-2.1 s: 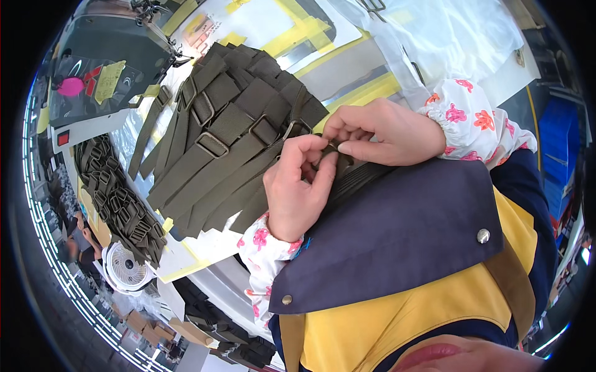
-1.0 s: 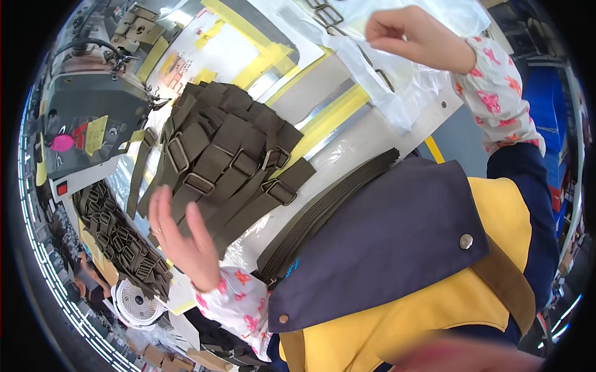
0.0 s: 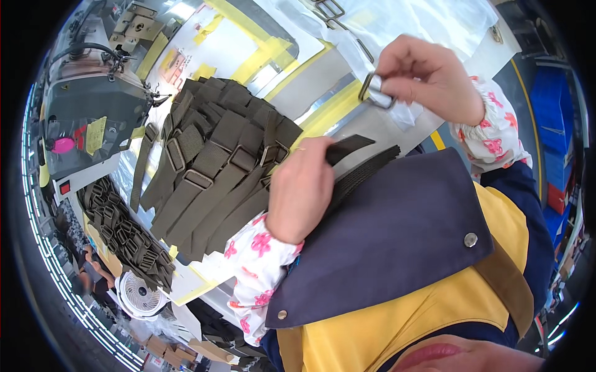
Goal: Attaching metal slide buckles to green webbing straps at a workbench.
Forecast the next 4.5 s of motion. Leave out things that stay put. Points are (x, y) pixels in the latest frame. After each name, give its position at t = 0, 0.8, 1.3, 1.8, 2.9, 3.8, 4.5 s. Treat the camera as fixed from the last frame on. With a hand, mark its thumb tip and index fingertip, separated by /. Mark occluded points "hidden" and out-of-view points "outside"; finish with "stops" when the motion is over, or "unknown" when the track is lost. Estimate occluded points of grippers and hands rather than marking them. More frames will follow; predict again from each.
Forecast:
green webbing strap: (341, 149) (335, 183) (312, 191) (236, 209) (208, 219) stops
metal slide buckle: (377, 91) (312, 153) (320, 181) (252, 195) (220, 200) stops
green webbing strap: hidden hidden hidden hidden (362, 158) (329, 164) (325, 178)
metal slide buckle: (364, 50) hidden hidden hidden (355, 46) (354, 102) (338, 162)
left hand: (321, 161)/(329, 141) (320, 183)/(314, 171) (310, 175)/(296, 157) (207, 228)/(202, 228) (353, 165)/(353, 156) (335, 163)/(321, 158) (326, 170)/(322, 161)
right hand: (383, 79)/(383, 70) (320, 154)/(312, 144) (324, 174)/(314, 164) (294, 144)/(284, 139) (353, 57)/(356, 31) (369, 92)/(359, 79) (339, 154)/(334, 150)

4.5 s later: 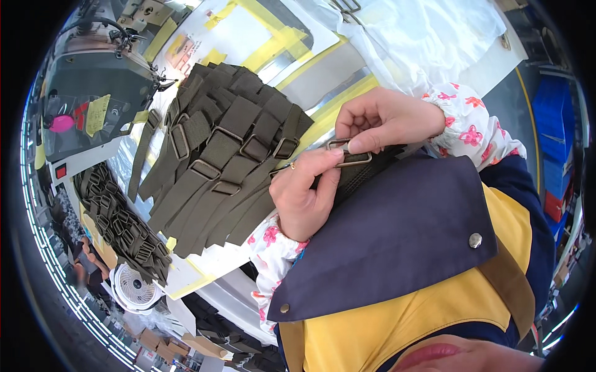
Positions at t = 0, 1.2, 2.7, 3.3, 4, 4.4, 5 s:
green webbing strap: (333, 169) (327, 166) (196, 171) stops
metal slide buckle: (349, 153) (315, 145) (203, 143) stops
green webbing strap: hidden hidden (334, 177) (325, 167) (333, 178) (308, 160) (342, 174)
metal slide buckle: hidden hidden hidden (353, 0) (339, 3) (342, 76) (331, 157)
left hand: (337, 160)/(335, 150) (315, 158)/(313, 153) (279, 191)/(268, 176) (314, 182)/(316, 165) (327, 170)/(321, 165) (294, 154)/(289, 150) (326, 163)/(320, 155)
right hand: (352, 144)/(346, 141) (327, 146)/(325, 138) (376, 142)/(364, 135) (360, 153)/(360, 147) (344, 3)/outside (358, 77)/(355, 66) (337, 161)/(339, 162)

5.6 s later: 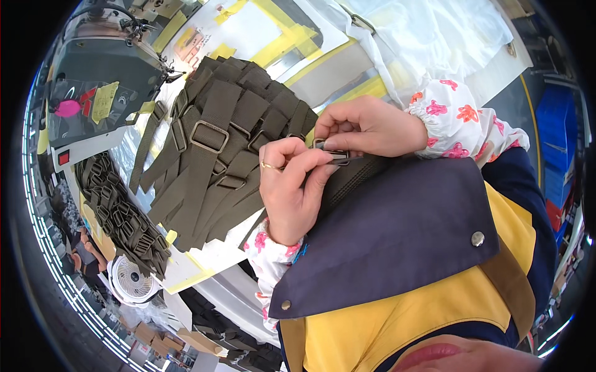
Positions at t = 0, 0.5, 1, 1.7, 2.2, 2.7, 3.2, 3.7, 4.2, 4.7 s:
green webbing strap: (331, 166) (332, 171) (330, 169) (322, 166) (337, 160) (275, 173) (204, 169) stops
metal slide buckle: (331, 152) (325, 146) (329, 153) (323, 155) (325, 175) (298, 150) (229, 148) stops
green webbing strap: hidden hidden hidden hidden hidden hidden hidden (379, 138) (383, 154) (383, 151)
metal slide buckle: hidden hidden hidden hidden hidden hidden hidden hidden (364, 52) (364, 132)
left hand: (323, 160)/(320, 152) (320, 163)/(319, 153) (316, 167)/(320, 151) (300, 151)/(286, 161) (347, 176)/(326, 152) (243, 206)/(236, 202) (177, 174)/(161, 157) (368, 155)/(367, 139) (380, 160)/(380, 146) (368, 153)/(375, 141)
right hand: (329, 144)/(322, 140) (337, 150)/(337, 144) (342, 159)/(343, 150) (337, 168)/(341, 152) (358, 151)/(363, 154) (337, 110)/(349, 108) outside outside (378, 49)/(372, 49) (374, 125)/(361, 119)

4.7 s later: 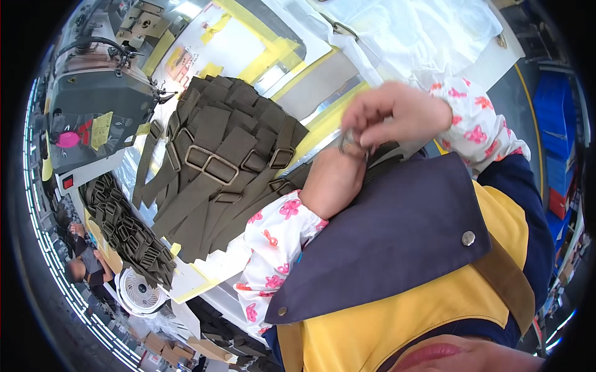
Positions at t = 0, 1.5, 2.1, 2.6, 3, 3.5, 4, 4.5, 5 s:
green webbing strap: (375, 158) (327, 153) (320, 169) (301, 179) (309, 195) (317, 181) (319, 204) (322, 186) (316, 193)
metal slide buckle: (352, 142) (317, 159) (308, 153) (320, 176) (309, 170) (321, 165) (322, 180) (312, 169) (327, 185)
left hand: (360, 160)/(366, 148) (297, 154)/(301, 136) (312, 167)/(304, 164) (287, 177)/(283, 170) (294, 187)/(290, 181) (306, 174)/(300, 176) (304, 199)/(298, 195) (309, 178)/(303, 178) (338, 202)/(315, 163)
right hand: (361, 135)/(348, 129) (330, 155)/(324, 140) (333, 148)/(329, 144) (338, 170)/(314, 158) (330, 167)/(323, 161) (318, 162)/(319, 154) (330, 178)/(319, 168) (318, 172)/(322, 165) (334, 178)/(339, 170)

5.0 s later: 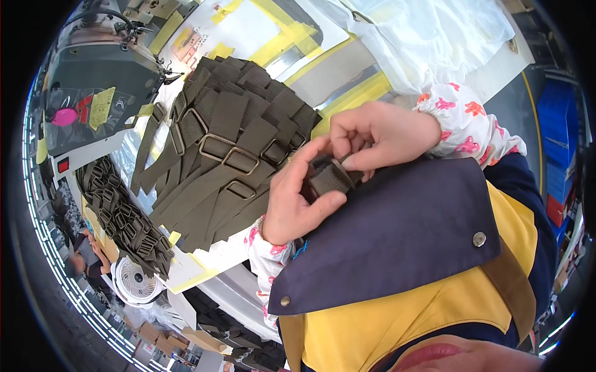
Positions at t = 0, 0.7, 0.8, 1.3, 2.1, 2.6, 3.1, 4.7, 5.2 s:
green webbing strap: (328, 181) (202, 160) (197, 170) stops
metal slide buckle: (339, 174) (219, 135) (220, 144) stops
green webbing strap: hidden hidden hidden hidden hidden hidden hidden (359, 144) (348, 171)
metal slide buckle: hidden hidden hidden hidden hidden (334, 35) (343, 62) (353, 140) (324, 140)
stack of green webbing straps: (349, 181) (349, 181) (349, 181) (349, 181) (238, 236) (298, 184) (310, 180) (339, 181) (339, 181)
left hand: (351, 192)/(328, 151) (174, 195)/(160, 180) (200, 174)/(166, 149) (307, 194)/(302, 174) (219, 247)/(218, 224) (322, 172)/(323, 159) (339, 180)/(347, 165) (326, 144)/(329, 128) (332, 167)/(325, 159)
right hand: (347, 167)/(352, 159) (257, 91)/(249, 82) (270, 89)/(251, 74) outside outside (339, 29)/(337, 27) (347, 60)/(347, 56) (353, 124)/(353, 134) (330, 142)/(324, 136)

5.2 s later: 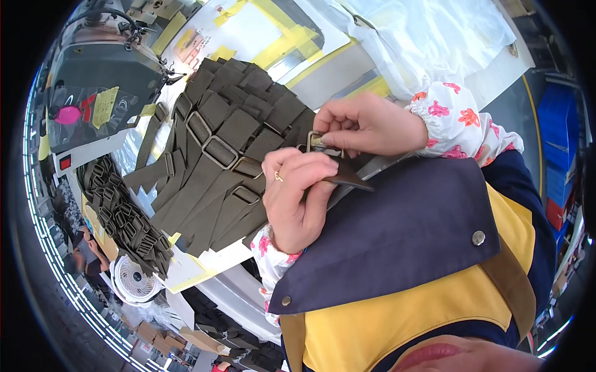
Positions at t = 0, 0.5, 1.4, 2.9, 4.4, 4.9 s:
green webbing strap: (346, 175) (325, 173) (222, 206) (191, 178) stops
metal slide buckle: (323, 144) (321, 157) (246, 176) (204, 144) stops
green webbing strap: hidden hidden hidden (367, 146) (339, 156) (348, 153)
metal slide buckle: hidden hidden hidden hidden (354, 123) (346, 152)
left hand: (330, 171)/(324, 163) (315, 167)/(307, 153) (199, 244)/(194, 240) (367, 170)/(369, 141) (339, 155)/(350, 159) (348, 160)/(355, 156)
right hand: (329, 146)/(323, 140) (335, 160)/(332, 150) (273, 137)/(279, 122) outside (355, 115)/(335, 103) (341, 139)/(331, 135)

